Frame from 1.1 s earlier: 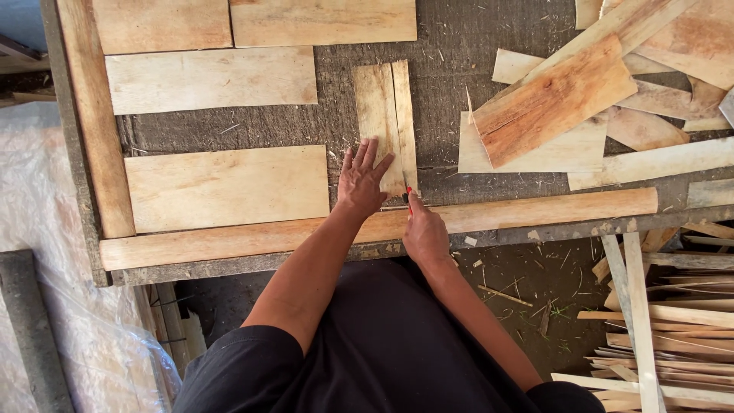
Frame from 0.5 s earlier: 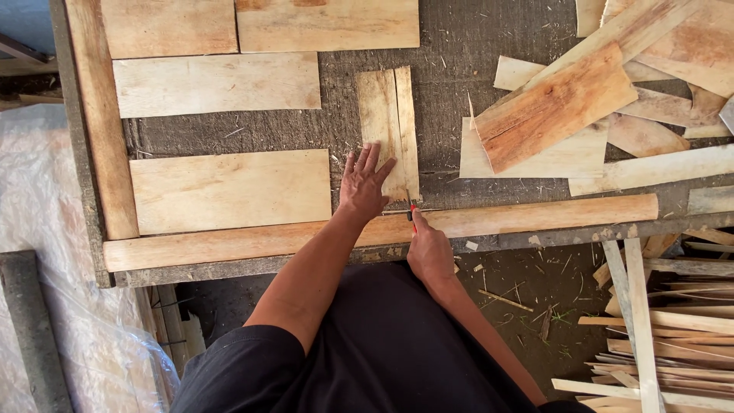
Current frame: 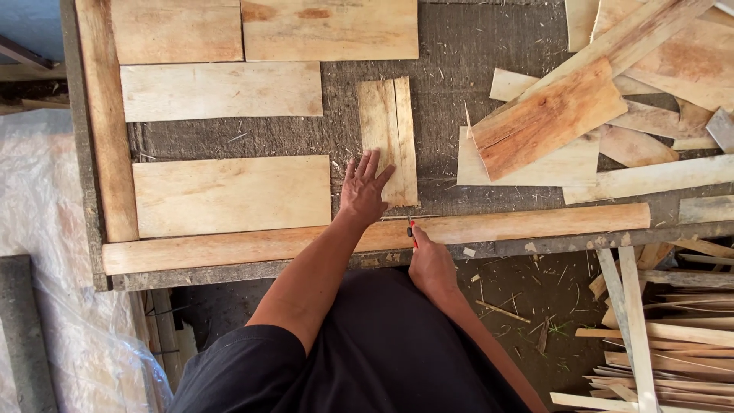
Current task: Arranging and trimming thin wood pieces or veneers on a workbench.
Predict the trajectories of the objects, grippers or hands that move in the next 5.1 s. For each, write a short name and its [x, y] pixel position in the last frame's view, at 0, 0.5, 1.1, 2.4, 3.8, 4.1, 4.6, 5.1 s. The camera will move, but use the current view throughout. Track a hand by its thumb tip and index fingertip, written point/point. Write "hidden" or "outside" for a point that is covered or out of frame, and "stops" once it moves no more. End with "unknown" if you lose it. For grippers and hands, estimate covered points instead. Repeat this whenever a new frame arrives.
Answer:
red utility knife: [412, 232] [414, 184] [409, 199] [419, 169] [444, 163] [424, 165] [405, 154] [401, 148]
rectangular yellowish veneer piece: [380, 142] [384, 141] [380, 141] [375, 146] [329, 145] stops
narrow veneer strip: [406, 141] [406, 141] [406, 141] [410, 142] [473, 114] [467, 116] stops
left hand: [389, 206]/[393, 164] [393, 209]/[382, 149] [390, 208]/[393, 163] [356, 180]/[347, 171] [359, 164]/[355, 163] [357, 159]/[353, 162] [358, 158]/[355, 162] [366, 155]/[361, 162]
right hand: [418, 249]/[415, 226] [419, 202]/[423, 177] [413, 217]/[414, 196] [400, 187]/[424, 179] [433, 177]/[437, 180] [423, 182]/[427, 168] [409, 175]/[414, 139] [406, 169]/[408, 134]

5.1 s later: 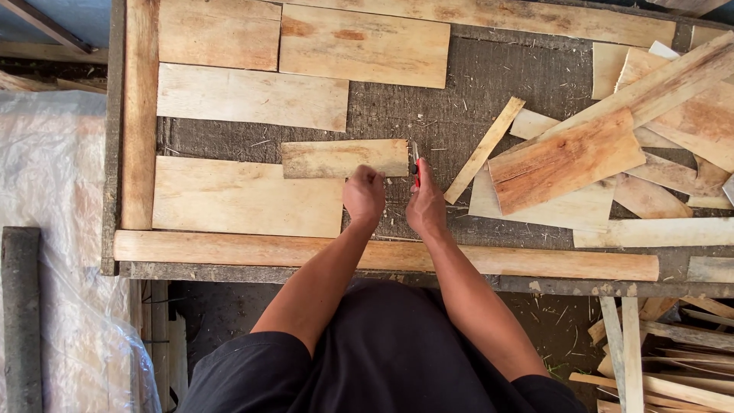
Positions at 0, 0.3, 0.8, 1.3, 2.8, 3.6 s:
red utility knife: [415, 170] [412, 169] [410, 163] [409, 161] [461, 176] [461, 176]
rectangular yellowish veneer piece: [345, 158] [343, 159] [344, 158] [342, 157] [350, 158] [244, 145]
left hand: [382, 173]/[375, 179] [380, 179]/[396, 159] [385, 181]/[396, 157] [380, 183]/[394, 155] [292, 177]/[287, 162] [174, 159]/[159, 148]
right hand: [419, 192]/[425, 158] [415, 189]/[418, 156] [411, 187]/[417, 152] [413, 186]/[416, 153] [413, 175]/[418, 157] [315, 158]/[318, 153]

